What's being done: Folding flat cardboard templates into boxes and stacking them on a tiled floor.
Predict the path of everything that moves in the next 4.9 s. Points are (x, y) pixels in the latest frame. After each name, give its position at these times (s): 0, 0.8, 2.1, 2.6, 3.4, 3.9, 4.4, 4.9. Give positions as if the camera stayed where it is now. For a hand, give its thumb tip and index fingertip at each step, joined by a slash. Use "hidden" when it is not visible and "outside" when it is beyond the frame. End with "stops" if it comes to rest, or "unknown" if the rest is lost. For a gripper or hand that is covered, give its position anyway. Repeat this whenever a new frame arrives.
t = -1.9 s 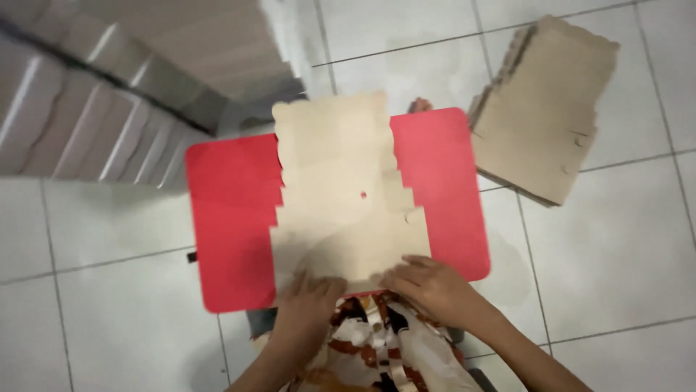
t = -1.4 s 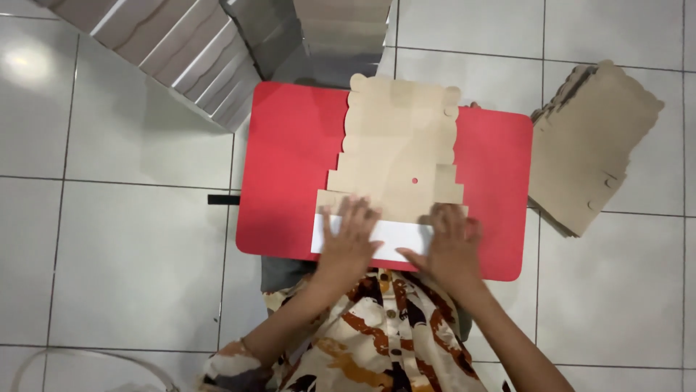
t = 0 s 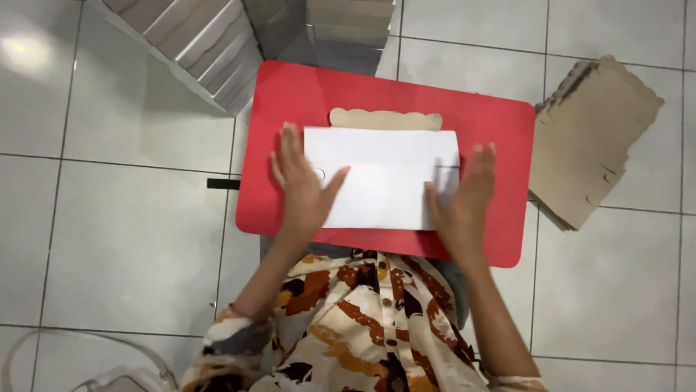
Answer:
white and brown cardboard box template: (381, 174) (385, 173) (386, 176) (406, 162) (383, 163) (368, 158) (365, 157) (359, 154)
left hand: (350, 168)/(293, 126) (353, 167)/(346, 135) (380, 130)/(391, 122) (388, 114)/(414, 113) (438, 189)/(425, 189) (413, 189)/(426, 171) (415, 189)/(427, 169) (414, 188)/(423, 165)
right hand: (432, 182)/(480, 148) (432, 170)/(436, 142) (442, 143)/(454, 112) (477, 145)/(482, 137) (461, 169)/(457, 173) (438, 187)/(439, 192) (433, 188)/(433, 193) (431, 182)/(432, 188)

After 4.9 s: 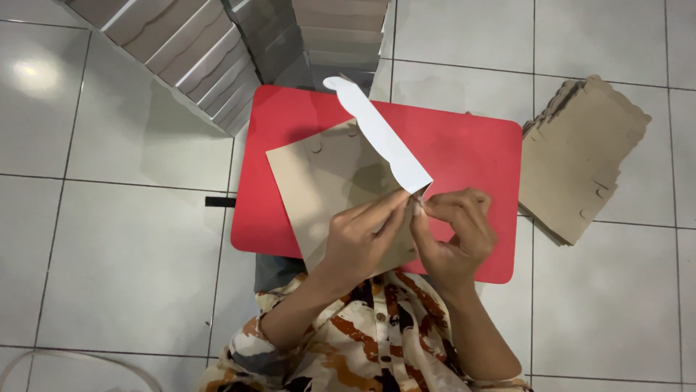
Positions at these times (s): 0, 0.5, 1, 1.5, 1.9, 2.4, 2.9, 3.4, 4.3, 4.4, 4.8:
white and brown cardboard box template: (350, 174) (347, 171) (357, 162) (368, 170) (374, 167) (353, 161) (332, 152) (323, 158) (340, 153) (339, 154) (333, 155)
left hand: (403, 206)/(411, 184) (407, 221)/(403, 179) (409, 247)/(402, 188) (313, 257)/(344, 236) (366, 224)/(368, 203) (389, 220)/(373, 206) (365, 218)/(359, 200) (286, 278)/(287, 214) (317, 207)/(316, 217) (320, 209)/(320, 216) (326, 215)/(328, 220)
right hand: (419, 201)/(421, 206) (414, 191)/(418, 204) (427, 181)/(460, 176) (437, 194)/(486, 171) (409, 214)/(453, 195) (363, 232)/(383, 227) (365, 228)/(374, 213) (408, 200)/(410, 179) (362, 193)/(360, 207) (358, 189)/(358, 206) (351, 201)/(345, 205)

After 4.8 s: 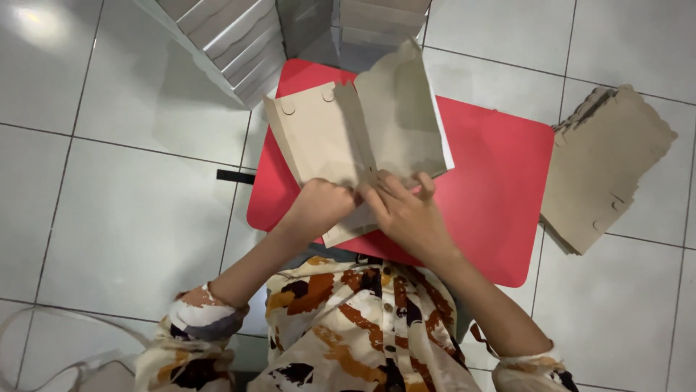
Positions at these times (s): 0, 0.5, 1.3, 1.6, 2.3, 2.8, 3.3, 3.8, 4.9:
white and brown cardboard box template: (361, 139) (358, 157) (375, 178) (371, 178) (375, 169) (357, 188) (363, 184) (373, 174) (388, 183)
left hand: (345, 200)/(346, 206) (387, 201)/(394, 192) (422, 198)/(424, 179) (414, 199)/(426, 181) (402, 206)/(399, 183) (417, 219)/(404, 207) (414, 200)/(406, 196) (411, 204)/(412, 195) (388, 188)/(378, 162)
right hand: (377, 189)/(370, 192) (434, 242)/(441, 235) (456, 213)/(457, 226) (446, 203)/(447, 209) (427, 210)/(461, 180) (405, 216)/(424, 192) (440, 201)/(439, 202) (425, 201)/(427, 202) (390, 270)/(451, 198)

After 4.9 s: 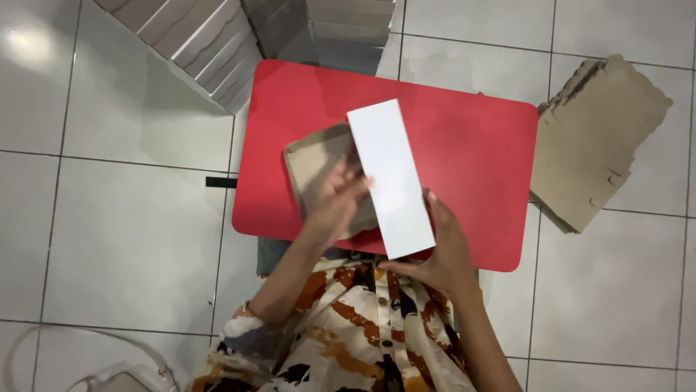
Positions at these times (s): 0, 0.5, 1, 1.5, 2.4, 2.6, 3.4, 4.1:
white and brown cardboard box template: (370, 180) (365, 176) (361, 168) (359, 168) (361, 172) (360, 172) (350, 175) (347, 167)
left hand: (370, 185)/(359, 159) (398, 230)/(384, 232) (384, 205)/(370, 198) (367, 226)/(361, 220) (383, 221)/(381, 217) (385, 217)/(390, 211) (379, 242)/(395, 209) (373, 214)/(372, 204)
right hand: (380, 266)/(433, 189) (436, 217)/(428, 189) (433, 215)/(427, 189) (419, 213)/(422, 186) (400, 228)/(406, 235) (406, 218)/(406, 226) (389, 209)/(396, 215) (392, 213)/(401, 208)

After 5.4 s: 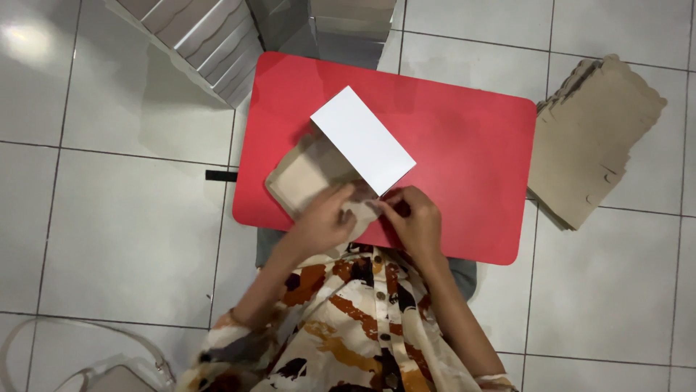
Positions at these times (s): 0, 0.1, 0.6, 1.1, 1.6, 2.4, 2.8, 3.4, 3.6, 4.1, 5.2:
white and brown cardboard box template: (343, 161) (345, 163) (344, 160) (367, 142) (374, 146) (371, 167) (375, 170) (379, 176) (381, 181) (390, 205) (384, 154)
left hand: (356, 219)/(358, 201) (346, 243)/(347, 203) (341, 224)/(331, 228) (392, 235)/(393, 181) (384, 213)/(408, 184) (387, 233)/(352, 142) (388, 247)/(391, 156) (378, 236)/(387, 131) (370, 248)/(372, 133) (366, 283)/(383, 150) (350, 185)/(339, 141)
right hand: (375, 203)/(390, 202) (373, 212)/(387, 208) (351, 235)/(351, 230) (399, 201)/(402, 200) (410, 191)/(408, 190) (403, 210)/(424, 185) (400, 230)/(423, 142) (392, 233)/(407, 159) (398, 260)/(404, 166) (408, 286)/(405, 201) (442, 161)/(458, 127)

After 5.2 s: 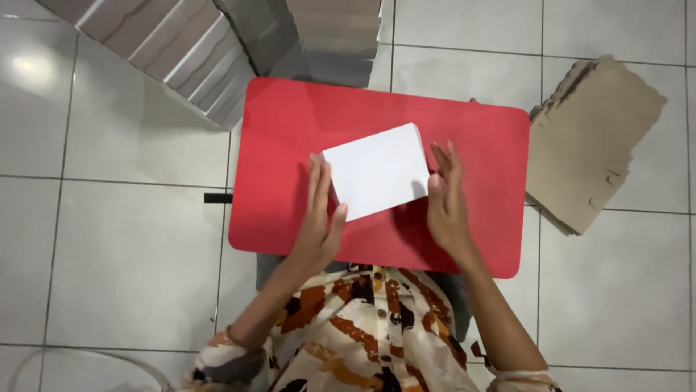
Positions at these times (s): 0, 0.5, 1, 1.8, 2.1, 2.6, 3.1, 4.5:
white and brown cardboard box template: (376, 172) (375, 171) (431, 137) (423, 16) (417, 27) stops
flat brown cardboard template: (593, 144) (593, 144) (593, 144) (593, 144) (593, 144) (593, 144) (567, 145) (557, 110)
left hand: (344, 205)/(330, 162) (355, 195)/(327, 160) (409, 153)/(383, 109) (422, 34)/(391, 2) (413, 46)/(395, 14) (535, 12)/outside (531, 177)/(549, 172) (541, 183)/(572, 159)
right hand: (434, 176)/(449, 141) (419, 169)/(416, 144) (473, 150)/(472, 135) (455, 20)/(453, 2) (439, 44)/(448, 15) (531, 83)/(532, 71) (541, 211)/(551, 177) (617, 212)/(597, 176)

